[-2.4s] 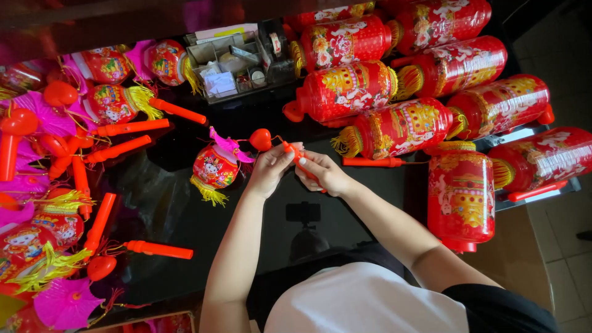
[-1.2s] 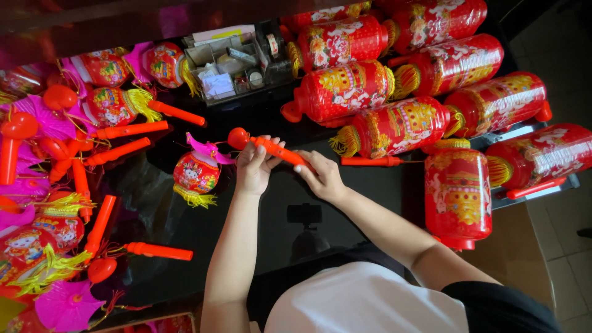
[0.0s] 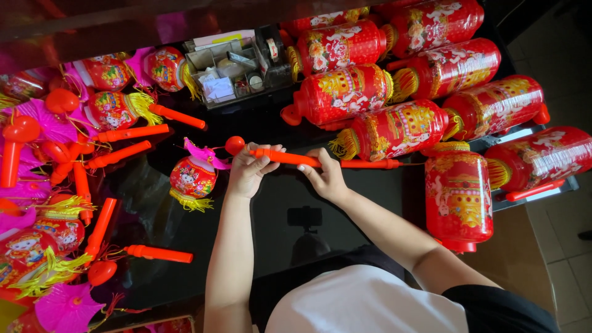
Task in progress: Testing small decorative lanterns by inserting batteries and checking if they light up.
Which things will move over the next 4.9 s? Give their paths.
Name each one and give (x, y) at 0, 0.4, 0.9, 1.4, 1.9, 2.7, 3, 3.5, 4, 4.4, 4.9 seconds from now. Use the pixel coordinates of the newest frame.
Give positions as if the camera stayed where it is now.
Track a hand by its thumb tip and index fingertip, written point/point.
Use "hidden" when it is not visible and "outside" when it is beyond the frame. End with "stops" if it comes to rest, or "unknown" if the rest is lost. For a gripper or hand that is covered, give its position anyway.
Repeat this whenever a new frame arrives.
left hand: (268, 155)/(267, 146) (270, 153)/(269, 145) (265, 150)/(265, 143) (265, 148)/(263, 146) (268, 147)/(265, 147) (267, 142)/(271, 144) (270, 146)/(279, 135) (271, 147)/(279, 141) (266, 146)/(275, 143) (265, 147)/(272, 143) (263, 144)/(271, 141)

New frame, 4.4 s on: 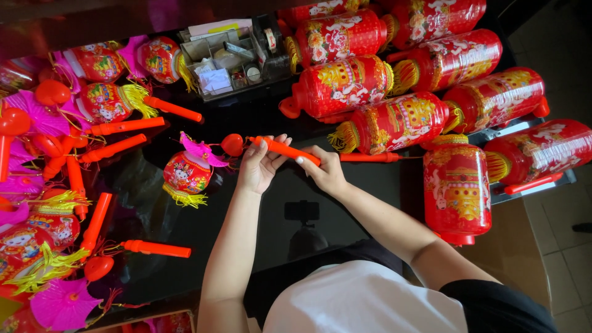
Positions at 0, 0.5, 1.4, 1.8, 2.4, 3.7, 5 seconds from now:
pair of blue and white batteries: hidden hidden (270, 161) (270, 162) hidden (279, 142) (279, 142)
left hand: (263, 141)/(271, 137) (262, 138)/(270, 134) (269, 132)/(285, 136) (268, 136)/(281, 141) (254, 133)/(266, 133) (258, 142)/(262, 137) (254, 141)/(252, 131)
right hand: (298, 158)/(297, 156) (296, 162)/(298, 151) (287, 137)/(285, 136) (309, 121)/(301, 121) (263, 169)/(262, 146) (274, 178)/(274, 167) (278, 161)/(282, 153)

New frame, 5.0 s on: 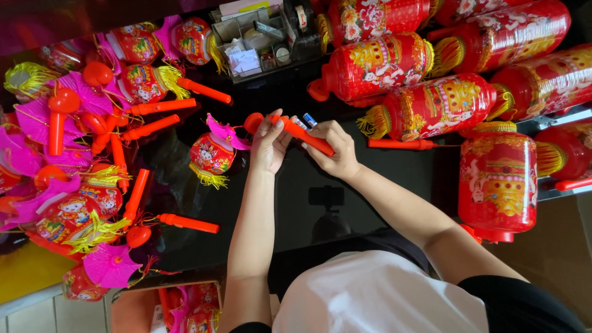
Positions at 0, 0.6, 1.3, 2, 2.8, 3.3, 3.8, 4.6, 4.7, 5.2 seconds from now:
right hand: (305, 142)/(309, 134) (306, 144)/(311, 134) (308, 140)/(309, 130) (309, 139)/(308, 137) (307, 137)/(304, 140) (304, 142)/(308, 133) (308, 139)/(304, 148) (309, 133)/(307, 147) (303, 143)/(305, 138) (301, 143)/(304, 135)

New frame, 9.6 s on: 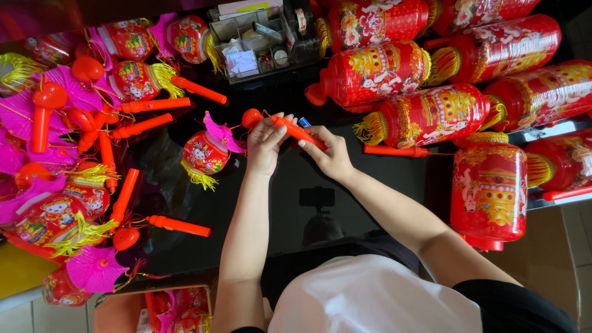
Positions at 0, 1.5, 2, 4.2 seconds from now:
small red lantern with pink canopy and stick handle: (206, 153) (236, 220) (159, 329) (154, 320)
small red lantern with pink canopy and stick handle: (190, 38) hidden hidden (199, 82)
left hand: (286, 127)/(282, 113) (248, 222)/(220, 219) outside (209, 75)/(156, 77)
right hand: (302, 141)/(303, 131) (275, 194)/(268, 175) (176, 304)/(158, 288) (287, 150)/(285, 131)

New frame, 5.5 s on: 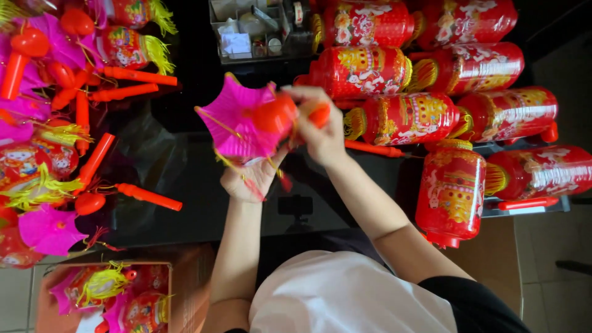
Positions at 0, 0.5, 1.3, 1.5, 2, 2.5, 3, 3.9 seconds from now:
small red lantern with pink canopy and stick handle: (245, 130) (286, 150) (294, 146) (302, 158) (303, 164) (294, 154) (237, 112) (246, 138)
left hand: (216, 167)/(221, 123) (233, 156)/(225, 111) (282, 138)/(279, 102) (290, 137)/(288, 125) (272, 132)/(274, 133) (254, 157)/(263, 104) (238, 155)/(253, 116) (221, 129)/(243, 102)
right hand: (291, 112)/(292, 90) (298, 80)/(292, 79) (307, 88)/(302, 86) (290, 107)/(288, 100) (281, 123)/(279, 116) (298, 91)/(292, 85) (287, 82)/(282, 66) (323, 106)/(307, 123)

